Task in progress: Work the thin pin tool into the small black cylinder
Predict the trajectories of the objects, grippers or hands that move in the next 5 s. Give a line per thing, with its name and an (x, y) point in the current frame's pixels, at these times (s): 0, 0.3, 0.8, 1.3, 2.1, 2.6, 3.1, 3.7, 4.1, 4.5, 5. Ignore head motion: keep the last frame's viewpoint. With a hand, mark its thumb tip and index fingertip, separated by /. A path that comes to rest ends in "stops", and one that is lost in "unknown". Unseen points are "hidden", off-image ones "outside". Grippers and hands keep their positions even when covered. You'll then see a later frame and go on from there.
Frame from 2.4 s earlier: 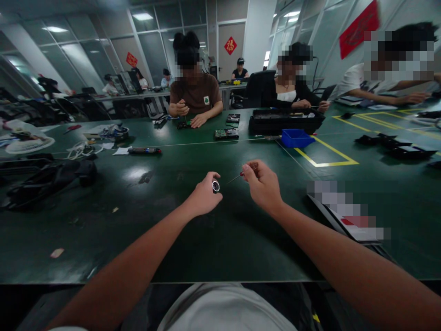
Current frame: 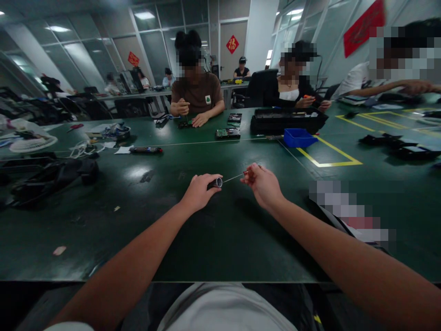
right hand: (251, 162)/(247, 169) (245, 165)/(242, 169) (241, 166)/(241, 173) (242, 169)/(238, 174) (249, 160)/(248, 168) (241, 167)/(239, 171) (244, 167)/(240, 171) (240, 170)/(237, 173) (243, 168)/(241, 171) (247, 164)/(245, 169) (247, 164)/(244, 169)

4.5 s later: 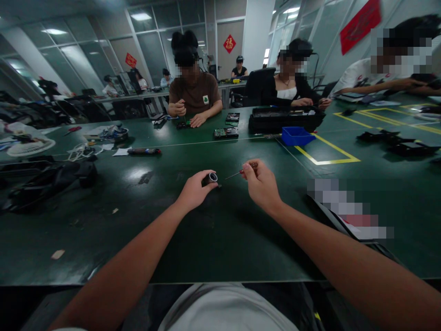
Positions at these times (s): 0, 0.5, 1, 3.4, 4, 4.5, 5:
small black cylinder with silver rim: hidden hidden hidden hidden hidden (78, 176) (174, 165)
left hand: (215, 184)/(216, 173) (220, 182)/(216, 181) (221, 184)/(216, 186) unknown

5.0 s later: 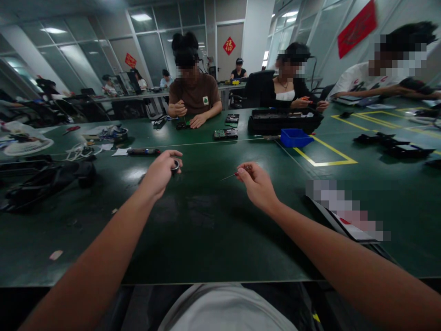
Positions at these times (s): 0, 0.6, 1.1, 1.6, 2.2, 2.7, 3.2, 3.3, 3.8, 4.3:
small black cylinder with silver rim: (174, 165) (212, 187) (212, 185) (211, 184) (211, 184) (211, 182) (212, 183) (212, 183) (211, 184) (203, 175)
small round dark insert: hidden hidden hidden hidden hidden hidden hidden hidden (217, 184) (225, 200)
left hand: (177, 166)/(181, 157) (214, 193)/(217, 181) (216, 190)/(220, 178) (215, 189)/(218, 177) (216, 190)/(219, 178) (215, 187)/(218, 175) (216, 189)/(219, 176) (216, 189)/(218, 176) (216, 190)/(219, 177) (210, 178)/(209, 169)
right hand: (239, 169)/(236, 172) (238, 169)/(236, 173) (236, 170)/(236, 174) (235, 173)/(234, 174) (239, 171)/(233, 175) (242, 165)/(239, 170) (247, 162)/(243, 167) (247, 163)/(242, 167) (240, 169)/(237, 172) (246, 165)/(242, 168)

